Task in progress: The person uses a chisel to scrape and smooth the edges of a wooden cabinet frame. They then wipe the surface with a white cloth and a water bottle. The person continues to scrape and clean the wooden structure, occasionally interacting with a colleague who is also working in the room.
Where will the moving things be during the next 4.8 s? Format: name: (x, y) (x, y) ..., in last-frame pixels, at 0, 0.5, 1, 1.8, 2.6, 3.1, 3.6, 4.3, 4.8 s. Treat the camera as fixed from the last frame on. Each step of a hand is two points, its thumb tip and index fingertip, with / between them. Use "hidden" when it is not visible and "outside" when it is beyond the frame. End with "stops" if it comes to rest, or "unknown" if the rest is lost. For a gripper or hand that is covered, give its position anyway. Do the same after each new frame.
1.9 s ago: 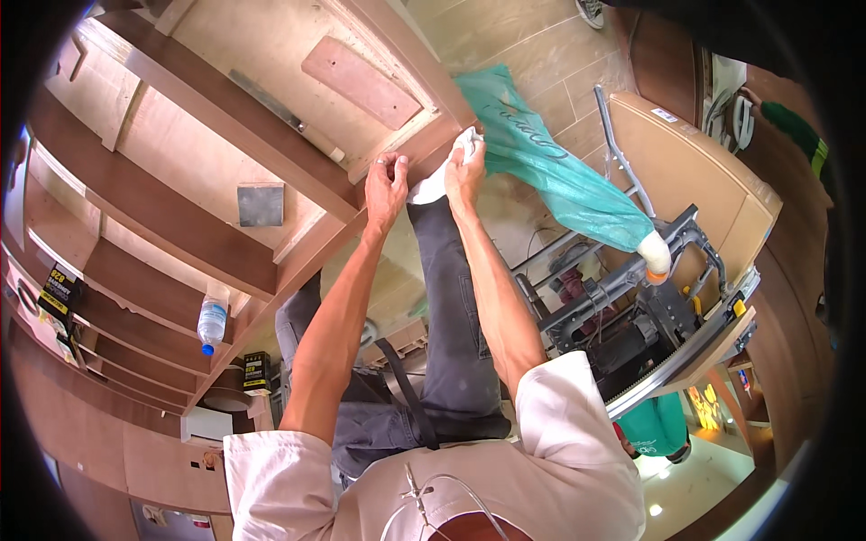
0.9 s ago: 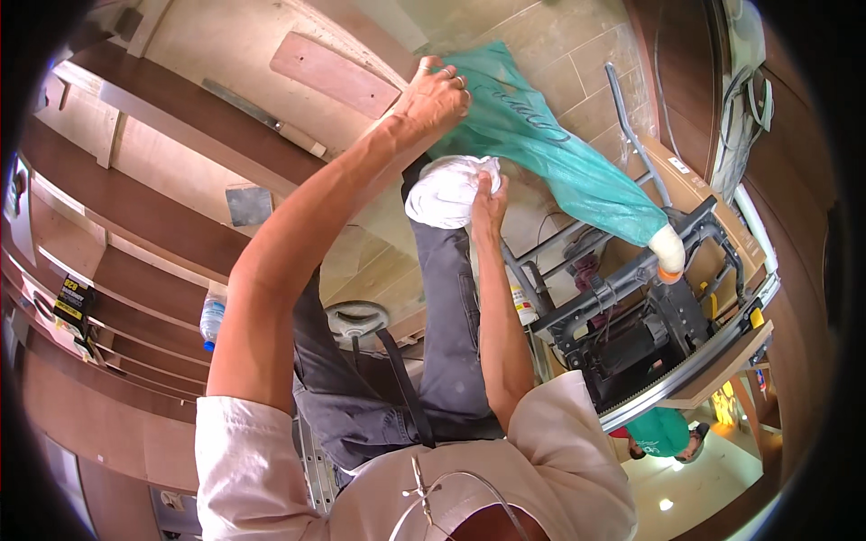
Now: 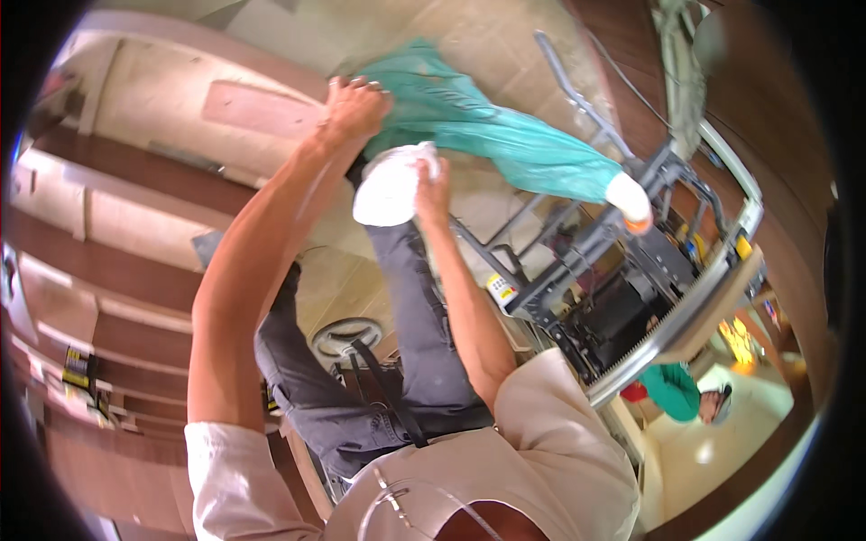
white cloth: (392, 185) (389, 185) (389, 178) (388, 181) (365, 220) (254, 188) (310, 206) (417, 198) (354, 262)
left hand: (376, 110)/(375, 108) (379, 107)/(377, 106) (368, 102)/(369, 104) (376, 110)/(379, 108) (297, 167)/(341, 146) (295, 135)/(289, 124) (349, 200)/(358, 198) (377, 162)/(362, 135) (351, 233)/(342, 214)
right hand: (422, 161)/(426, 160) (422, 160)/(425, 159) (421, 154)/(425, 151) (418, 156)/(423, 151) (389, 162)/(370, 164) (395, 172)/(400, 164) (403, 173)/(405, 160) (450, 143)/(448, 144) (348, 182)/(351, 190)

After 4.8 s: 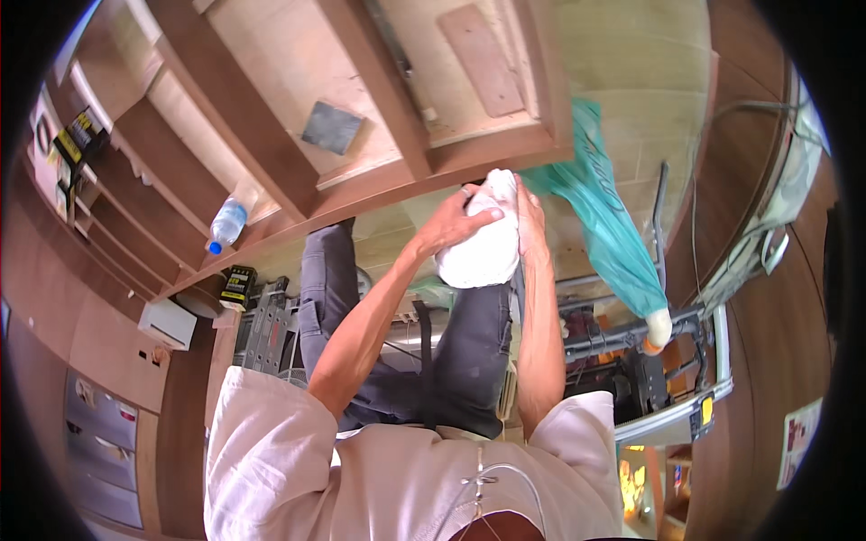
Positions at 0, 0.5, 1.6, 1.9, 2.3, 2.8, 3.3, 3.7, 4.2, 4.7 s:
white cloth: (483, 239) (293, 212) stops
flat metal file with pale handle: (405, 65) hidden (548, 180) (560, 182) (559, 157) (568, 150) (549, 160) (535, 178) (529, 180) (530, 183)
left hand: (495, 216)/(484, 193) (279, 211)/(269, 207) (533, 176)/(529, 151) (530, 169)/(524, 151) (531, 155)/(524, 134) (539, 154)/(534, 134) (518, 147)/(519, 134) (502, 162)/(506, 150) (494, 174)/(499, 152) (501, 182)/(504, 158)
right hand: (517, 177)/(502, 180) (432, 67)/(437, 57) (582, 219)/(570, 191) (589, 207)/(569, 181) (593, 182)/(570, 160) (592, 175)/(574, 148) (575, 189)/(555, 157) (560, 212)/(543, 181) (554, 204)/(540, 177) (560, 217)/(543, 188)

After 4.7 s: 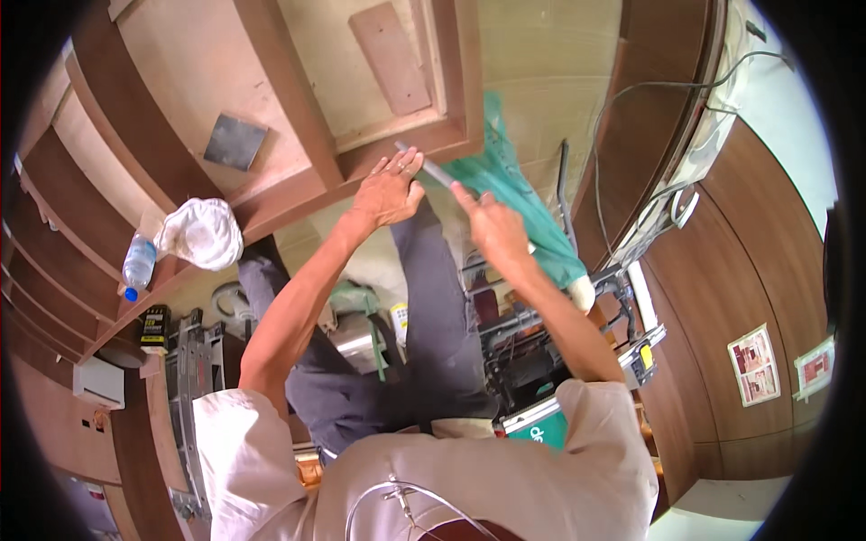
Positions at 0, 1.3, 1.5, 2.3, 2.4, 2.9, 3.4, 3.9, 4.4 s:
flat metal file with pale handle: (451, 183) (500, 188) (487, 206) (496, 211) (495, 212) (496, 210) (502, 210) (502, 210) (490, 204)
left hand: (417, 182)/(417, 158) (423, 170)/(426, 155) (433, 156)/(430, 149) (439, 153)/(432, 150) (438, 150)/(432, 148) (448, 148)/(444, 147) (459, 143)/(456, 141) (451, 129)/(446, 131) (409, 174)/(418, 156)
right hand: (479, 212)/(461, 185) (508, 225)/(508, 190) (492, 244)/(498, 210) (497, 246)/(504, 218) (497, 246)/(504, 218) (498, 246)/(505, 218) (501, 246)/(507, 221) (501, 245)/(508, 220) (490, 242)/(497, 215)

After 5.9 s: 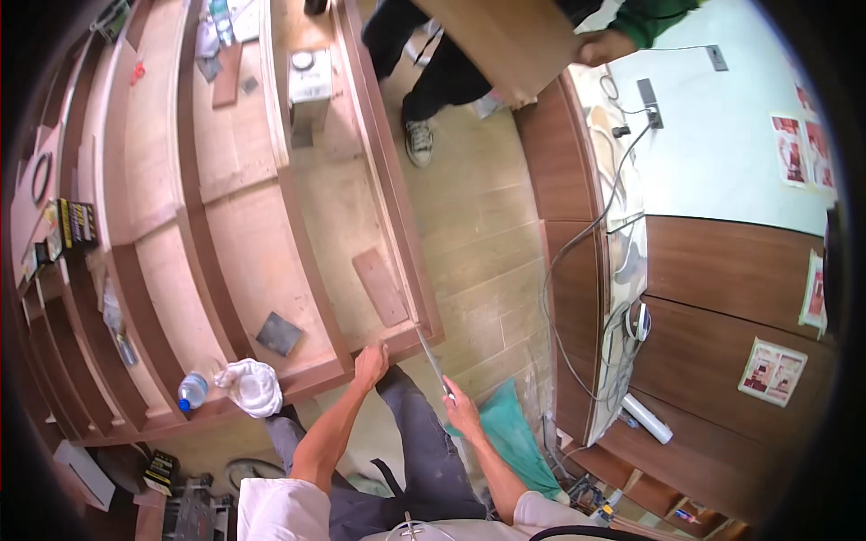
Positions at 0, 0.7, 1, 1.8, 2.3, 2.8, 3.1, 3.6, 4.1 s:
flat metal file with pale handle: (438, 373) (332, 380) (308, 387) (298, 413) (296, 424) (314, 428) (304, 408) (281, 329) (293, 306)
left hand: (386, 349)/(381, 347) (316, 380)/(318, 382) (313, 376)/(327, 371) (295, 403)/(307, 401) (289, 411)/(302, 414) (309, 415)/(322, 415) (304, 402)/(320, 400) (238, 401)/(221, 392) (246, 398)/(242, 387)
right hand: (445, 397)/(446, 377) (335, 405)/(334, 375) (320, 428)/(314, 390) (476, 297)/(455, 270) (567, 289)/(572, 255) (417, 370)/(420, 334) (302, 457)/(303, 411) (287, 351)/(293, 332) (267, 356)/(272, 328)

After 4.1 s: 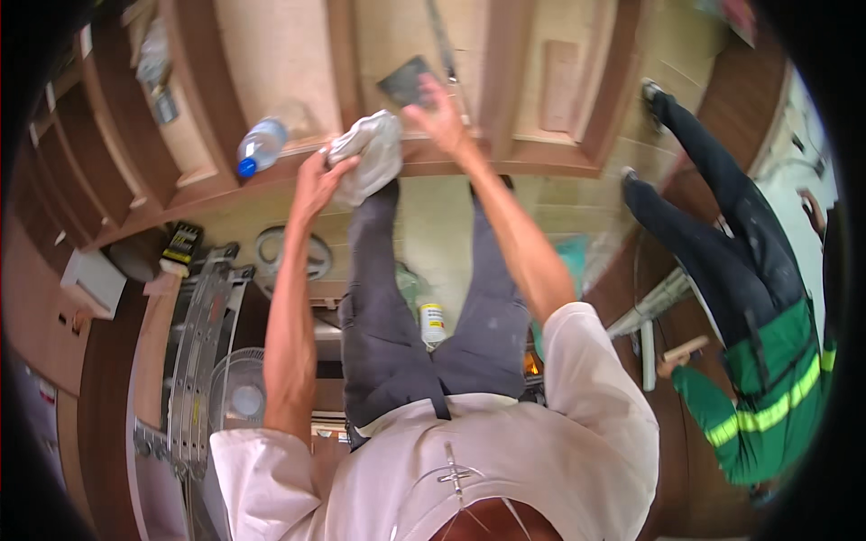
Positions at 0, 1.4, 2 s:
white cloth: (365, 154) (564, 181) (578, 183)
left hand: (355, 160)/(350, 143) (328, 39)/(315, 38) (347, 37)/(318, 41)
right hand: (406, 110)/(423, 77) (567, 165)/(569, 160) (574, 167)/(589, 163)

